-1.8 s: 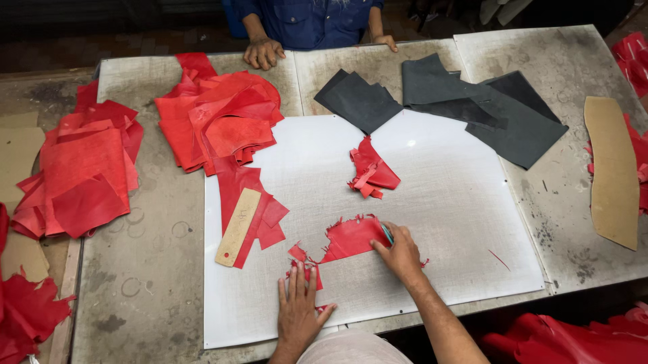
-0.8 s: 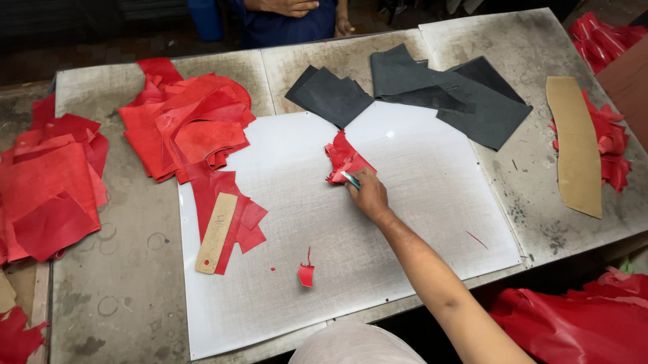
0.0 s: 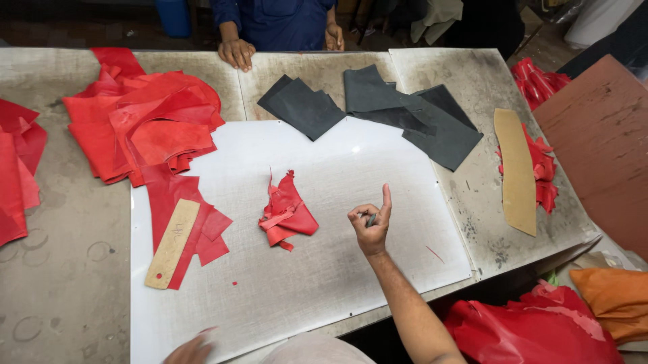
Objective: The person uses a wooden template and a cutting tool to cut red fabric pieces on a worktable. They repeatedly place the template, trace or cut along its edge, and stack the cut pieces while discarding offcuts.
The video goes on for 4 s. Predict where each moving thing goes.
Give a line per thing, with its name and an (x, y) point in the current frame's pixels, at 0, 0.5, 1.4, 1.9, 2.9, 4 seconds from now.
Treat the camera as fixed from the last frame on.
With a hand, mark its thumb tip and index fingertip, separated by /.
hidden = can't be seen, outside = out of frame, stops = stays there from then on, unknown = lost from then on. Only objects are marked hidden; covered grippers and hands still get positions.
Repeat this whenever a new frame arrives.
teal cutting knife: (371, 219) (304, 227) (390, 227) (349, 240) (372, 259) (363, 244)
ragged red fabric piece with holes: (287, 211) (282, 221) (335, 214) (297, 214) (300, 232) (293, 233)
left hand: (238, 332)/(242, 318) (231, 309)/(194, 290) (205, 254)/(220, 254) (282, 273)/(268, 252) (250, 260)/(240, 255) (246, 263)/(232, 267)
right hand: (348, 210)/(377, 185) (293, 232)/(293, 228) (369, 217)/(369, 212) (341, 233)/(326, 218) (360, 253)/(359, 247) (347, 245)/(357, 250)

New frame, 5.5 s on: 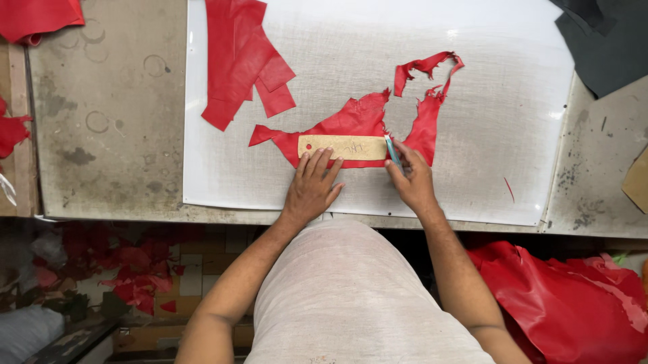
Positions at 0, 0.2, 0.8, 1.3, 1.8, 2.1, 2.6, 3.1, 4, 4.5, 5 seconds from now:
teal cutting knife: (392, 151) (322, 136) (366, 158) (403, 177) (358, 183) (328, 187) (444, 156) (362, 143) (113, 191) (388, 193) (510, 123)
rectangular tan template: (342, 148) (342, 146) (350, 144) (347, 150) (362, 150) (365, 150) (357, 180) (345, 178) (345, 178) (384, 169) (495, 108)
ragged red fabric piece with holes: (359, 123) (359, 123) (359, 123) (359, 123) (359, 123) (359, 123) (395, 137) (325, 146) outside (45, 249) hidden
stack of short red fabric strips: (246, 63) (246, 63) (246, 63) (246, 63) (246, 63) (246, 63) (246, 63) (241, 69) (36, 69) (55, 85) (70, 84)
left hand: (340, 183)/(338, 157) (345, 187)/(341, 157) (362, 182)/(351, 156) (369, 156)/(375, 145) (373, 139)/(383, 141) (373, 139)/(385, 140) (353, 135)/(342, 124) (266, 78)/(235, 72) (11, 75)/outside (136, 227)/(134, 219) (46, 135)/(14, 130)
right hand: (382, 161)/(386, 141) (336, 143)/(324, 127) (426, 149)/(416, 137) (400, 184)/(400, 169) (320, 160)/(321, 148) (333, 203)/(330, 185) (429, 152)/(440, 148) (355, 149)/(369, 130) (155, 195)/(146, 177) (390, 189)/(406, 180) (444, 79)/(479, 54)

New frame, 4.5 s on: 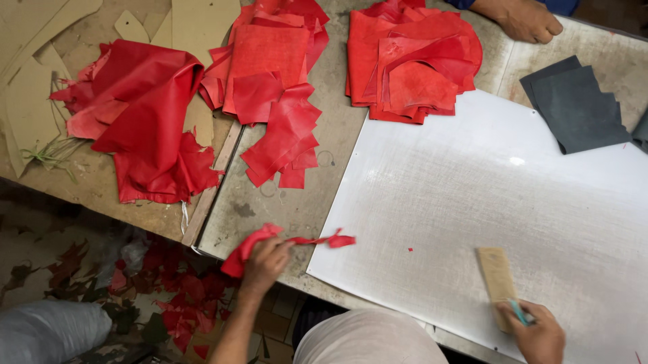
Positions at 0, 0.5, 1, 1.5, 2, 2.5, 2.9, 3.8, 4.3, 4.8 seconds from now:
teal cutting knife: (518, 311) (646, 280) stops
rectangular tan template: (499, 287) (639, 269) hidden hidden hidden hidden hidden (569, 213) stops
stack of short red fabric strips: (286, 139) (294, 141) (293, 142) (250, 154) (166, 144) (162, 150) (161, 153) (188, 149) (194, 148) (188, 153)
wide red fabric panel with seam: (267, 56) (267, 56) (267, 56) (260, 60) (249, 57) (248, 51) (292, 58) (336, 159) (347, 159) (337, 157)
small squarish red fabric pieces: (255, 97) (255, 97) (255, 97) (259, 103) (246, 103) (219, 39) (317, 106) (371, 230) (394, 227) (412, 242)
left hand: (278, 255)/(282, 247) (261, 167)/(247, 157) (299, 143)/(276, 124) (250, 147)/(255, 139) (156, 144)/(160, 130) (162, 159)/(158, 142) (163, 165)/(159, 149) (193, 164)/(192, 144) (199, 164)/(194, 143) (193, 166)/(189, 143)
right hand: (505, 309)/(522, 306) (584, 228)/(625, 219) (329, 148)/(331, 138) (270, 85)/(295, 75) (247, 79)/(270, 62) (208, 76)/(216, 45) (315, 81)/(331, 63) (385, 213)/(412, 204) (339, 210)/(363, 183) (459, 236)/(458, 219)

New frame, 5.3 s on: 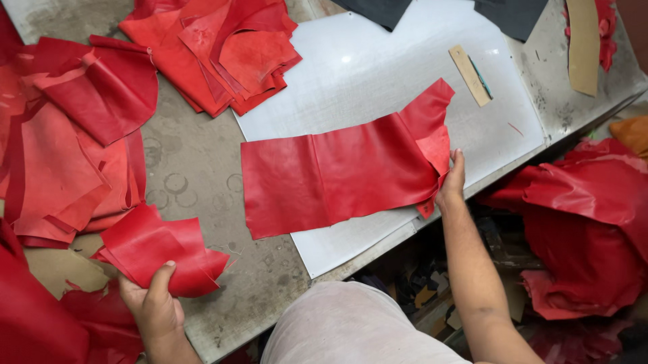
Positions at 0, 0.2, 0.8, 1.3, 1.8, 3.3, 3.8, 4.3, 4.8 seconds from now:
stack of short red fabric strips: (162, 253) (176, 241) (158, 223) stops
long narrow red fabric panel with seam: (106, 89) (106, 89) (79, 66) (206, 84) (297, 238) (344, 145) (323, 141) (321, 137) (316, 135)
small squarish red fabric pieces: (429, 202) (429, 195) (389, 195) (333, 195) (360, 215) (431, 129) (401, 165) (405, 150) (408, 127)
left hand: (173, 263)/(142, 243) (178, 240)/(155, 220) (92, 79)/(52, 48) (162, 47)/(156, 58) (263, 230)/(256, 168) (261, 186)/(238, 167) (217, 176)/(187, 179) (202, 171)/(173, 175) (203, 173)/(179, 175)
right hand: (460, 148)/(443, 145) (428, 159)/(440, 142) unknown

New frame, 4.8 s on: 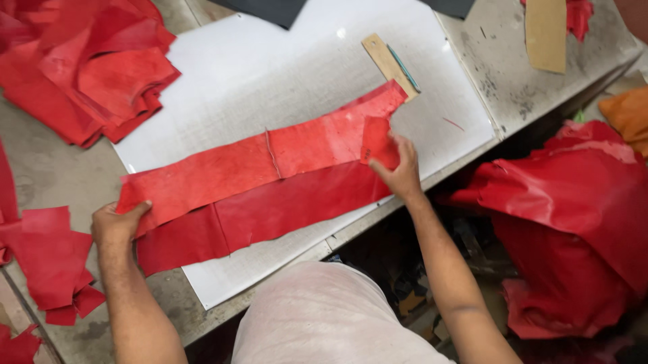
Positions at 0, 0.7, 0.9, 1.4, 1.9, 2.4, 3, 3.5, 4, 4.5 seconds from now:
wide red fabric panel with seam: (273, 207) (364, 185) (346, 192) outside outside outside outside stops
long narrow red fabric panel with seam: (265, 159) (356, 177) (339, 182) (6, 278) outside outside outside stops
small squarish red fabric pieces: (378, 144) (417, 146) (428, 146) (83, 213) hidden hidden hidden hidden hidden hidden
left hand: (152, 204)/(131, 206) (302, 173)/(284, 166) (285, 162)/(271, 151) outside outside outside outside outside outside outside
right hand: (382, 162)/(396, 137) (398, 145)/(396, 138) (435, 137)/(437, 131) (101, 226)/(95, 219) (7, 293)/(4, 289) (56, 258)/(47, 246) (74, 264)/(67, 254) (77, 265)/(69, 255) outside outside

